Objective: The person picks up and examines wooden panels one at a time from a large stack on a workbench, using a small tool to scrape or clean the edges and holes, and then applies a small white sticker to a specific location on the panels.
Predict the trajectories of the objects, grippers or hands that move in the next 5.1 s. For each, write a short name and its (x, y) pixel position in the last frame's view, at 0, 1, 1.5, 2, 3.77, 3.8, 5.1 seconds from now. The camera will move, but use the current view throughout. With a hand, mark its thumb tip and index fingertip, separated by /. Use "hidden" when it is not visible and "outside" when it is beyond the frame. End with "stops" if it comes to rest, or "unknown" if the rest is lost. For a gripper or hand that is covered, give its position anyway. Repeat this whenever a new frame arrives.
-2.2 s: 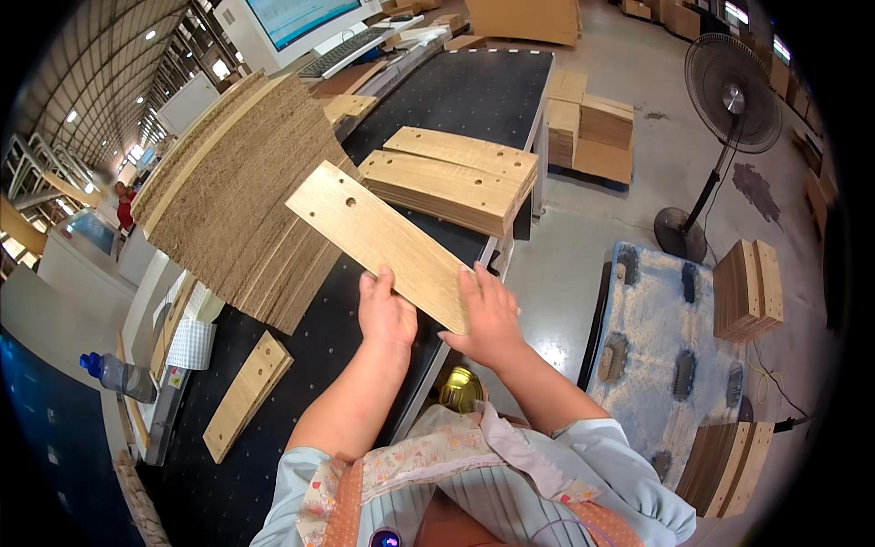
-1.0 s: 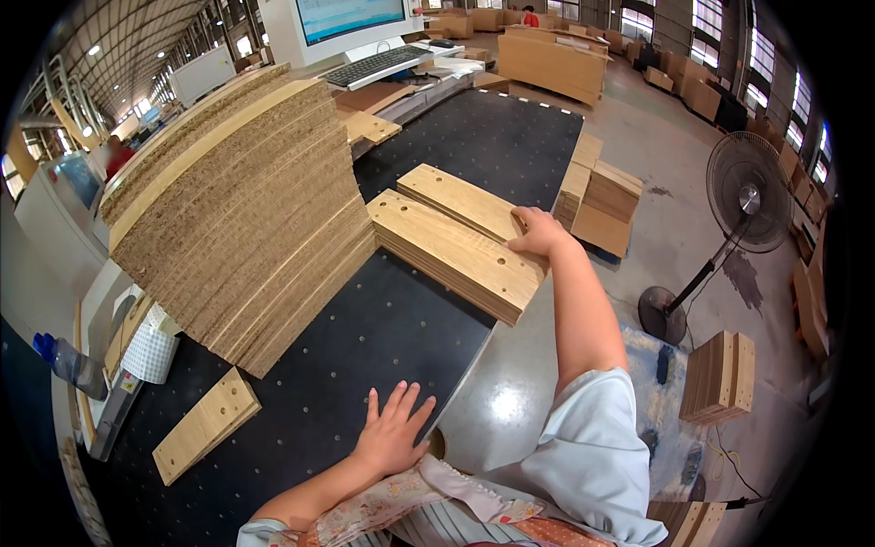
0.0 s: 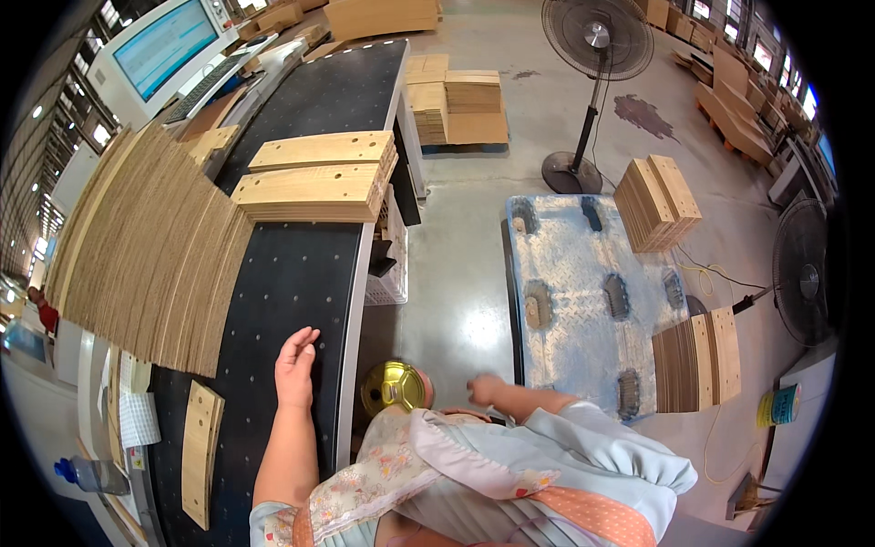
sticker sheets with yellow backing: (134, 373) (134, 373) (134, 373) (134, 373) (136, 355) (134, 357) (241, 292)
left hand: (312, 347)/(310, 329) (314, 504)/(315, 497) (290, 480)/(291, 478) (294, 443)/(281, 433) (134, 369)/(134, 366) (133, 369)/(131, 366) (288, 367)/(265, 344)
right hand: (470, 401)/(472, 392) (340, 378)/(326, 375) (340, 401)/(328, 399) (344, 383)/(332, 386) (279, 426)/(272, 429) (279, 426)/(272, 428) (312, 318)/(293, 302)

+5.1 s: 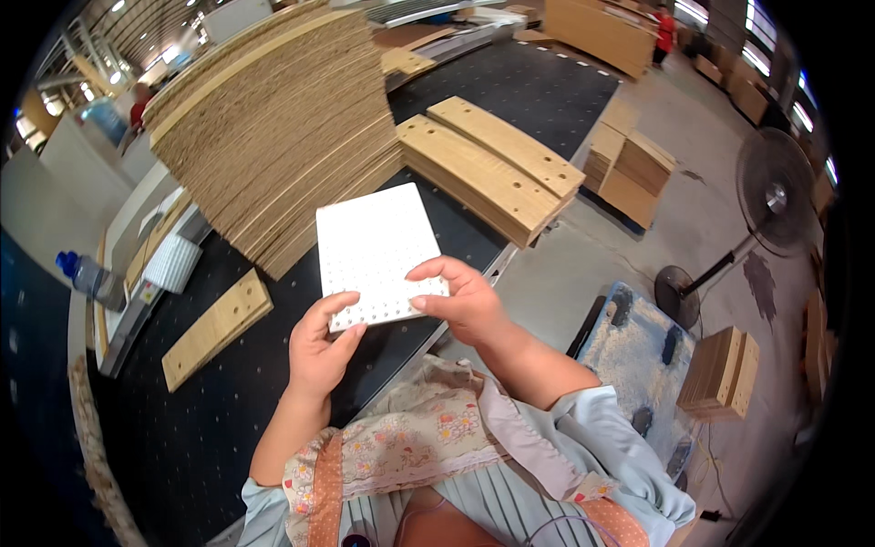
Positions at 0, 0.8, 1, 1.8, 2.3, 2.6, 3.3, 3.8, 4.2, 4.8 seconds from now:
sticker sheets with yellow backing: (379, 254) (333, 278) (323, 278) (333, 341) (335, 331) (338, 345) (357, 346) (368, 342) stops
left hand: (364, 329)/(356, 297) (339, 339)/(324, 315) (327, 342)/(319, 327) (316, 345)/(312, 340) (344, 345)/(353, 334) (339, 342)/(353, 334) (339, 341)/(345, 339) (346, 338)/(349, 333) (354, 329)/(355, 323) (353, 324)/(353, 323)
right hand: (418, 304)/(409, 278) (403, 306)/(395, 285) (397, 309)/(392, 293) (386, 316)/(390, 314) (380, 329)/(385, 322) (374, 332)/(385, 327) (381, 326)/(388, 321) (396, 303)/(387, 284) (404, 301)/(391, 292) (407, 304)/(393, 296)

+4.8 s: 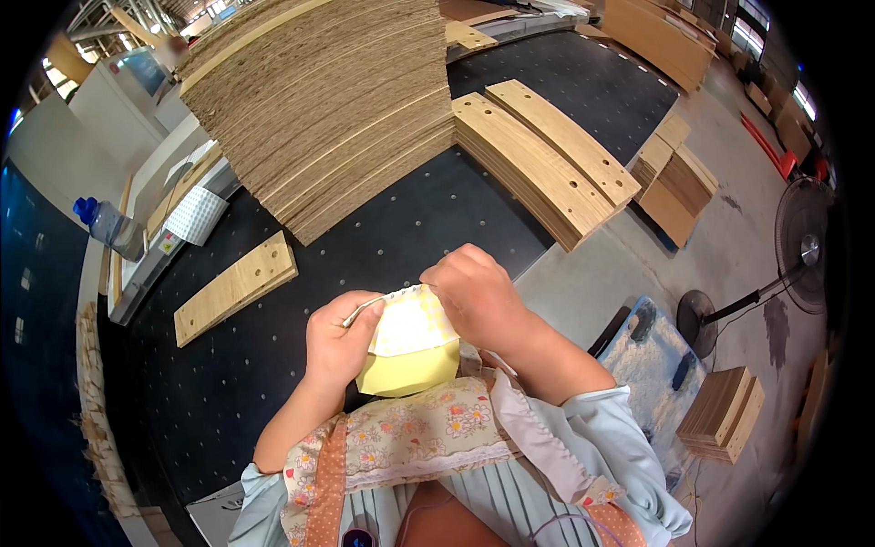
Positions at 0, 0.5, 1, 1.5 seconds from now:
sticker sheets with yellow backing: (409, 338) (435, 325) (551, 219) (561, 228)
small white sticker: hidden (575, 256) (596, 238) (597, 211)
left hand: (381, 305)/(381, 304) (410, 290)/(411, 289) (575, 191)/(564, 184) (576, 200)/(557, 195)
right hand: (442, 293)/(428, 282) (579, 258)/(590, 236) (596, 241)/(605, 233) (597, 212)/(605, 202)

